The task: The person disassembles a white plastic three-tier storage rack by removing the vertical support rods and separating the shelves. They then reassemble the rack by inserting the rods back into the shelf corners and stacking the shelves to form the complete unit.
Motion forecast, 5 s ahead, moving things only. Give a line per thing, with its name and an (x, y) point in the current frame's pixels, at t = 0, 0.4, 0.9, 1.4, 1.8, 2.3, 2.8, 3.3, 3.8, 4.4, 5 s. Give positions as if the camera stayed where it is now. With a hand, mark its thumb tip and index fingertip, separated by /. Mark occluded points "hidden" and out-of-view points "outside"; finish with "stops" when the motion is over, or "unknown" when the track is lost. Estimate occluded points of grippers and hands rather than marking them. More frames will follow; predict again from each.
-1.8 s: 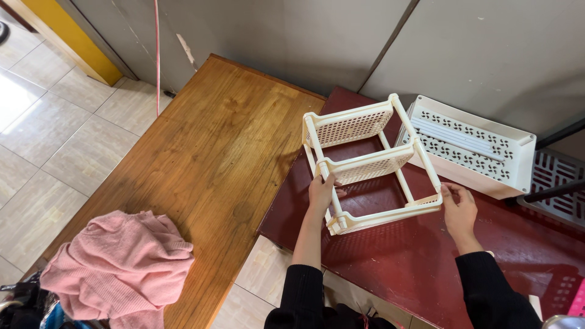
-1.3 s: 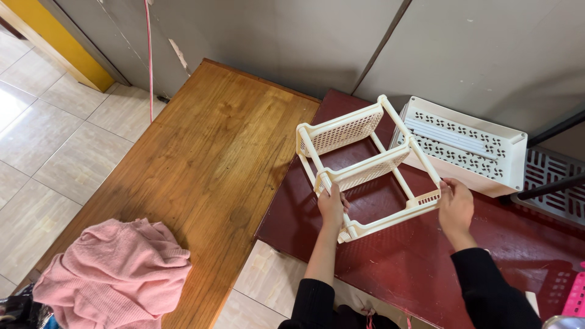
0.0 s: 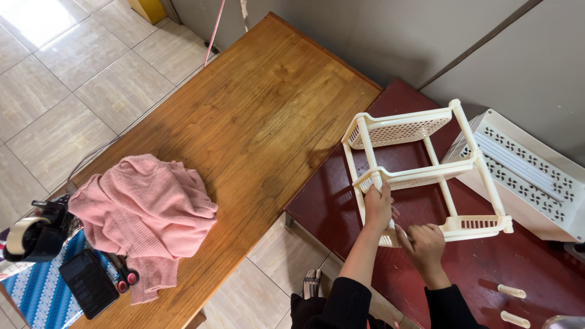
white plastic three-tier rack: (420, 176) (424, 178) (424, 179) (421, 174) (425, 181) (425, 183) (423, 193) (426, 193) (430, 195) (419, 190) (418, 188)
left hand: (387, 181)/(388, 191) (389, 179)/(390, 192) (389, 181)/(391, 194) (393, 194)/(378, 186) (407, 228)/(406, 222) (405, 229)/(399, 231) (410, 246)/(404, 247) (415, 246)/(412, 247) (429, 246)/(426, 248) (425, 260)/(422, 258) (429, 256)/(424, 254)
right hand: (398, 225)/(410, 240) (408, 224)/(411, 240) (413, 227)/(415, 242) (415, 228)/(418, 241) (424, 232)/(426, 246) (423, 235)/(420, 248) (435, 246)/(428, 260) (444, 248)/(437, 258) (455, 251)/(463, 253) (456, 251)/(467, 243) (464, 247)/(478, 239)

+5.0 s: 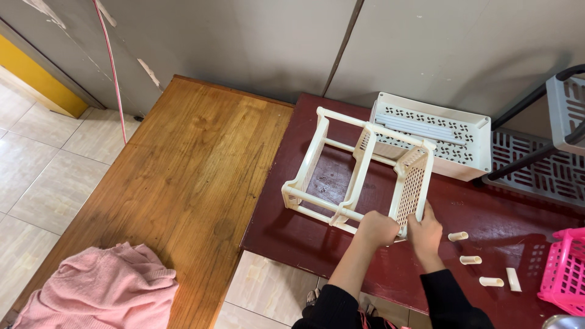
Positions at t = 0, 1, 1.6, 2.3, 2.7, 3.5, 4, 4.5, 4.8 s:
white plastic three-tier rack: (357, 176) (360, 176) (360, 179) (356, 181) (354, 184) (352, 187) (350, 185) (348, 185) (347, 188)
left hand: (391, 233)/(386, 233) (392, 233)/(390, 233) (393, 235)/(389, 233) (390, 234)/(387, 236) (394, 241)/(389, 239) (397, 237)/(405, 224) (362, 243)/(376, 237) (361, 254)/(375, 236) (360, 248)/(366, 232)
right hand: (412, 213)/(422, 201) (374, 263)/(379, 247) (378, 266)/(383, 246) (408, 214)/(431, 189) (415, 215)/(428, 185) (414, 213)/(428, 184) (412, 212)/(425, 183) stops

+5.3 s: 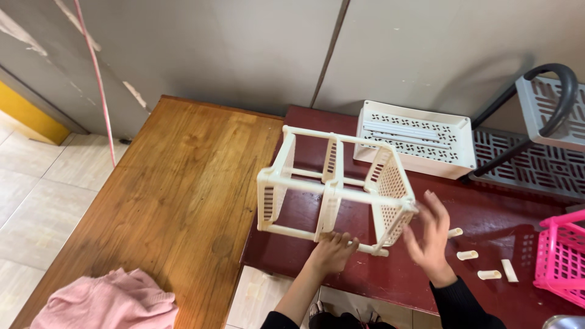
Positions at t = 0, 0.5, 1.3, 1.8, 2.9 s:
white plastic three-tier rack: (333, 188) (335, 177) (363, 173) (362, 162) (367, 178)
left hand: (353, 251)/(354, 241) (359, 219)/(359, 215) (398, 211)/(396, 213) (392, 192)/(390, 194) (366, 238)/(364, 233)
right hand: (406, 224)/(418, 203) (376, 237)/(381, 214) (412, 229)/(412, 203) (416, 224)/(424, 205) (438, 204)/(449, 192)

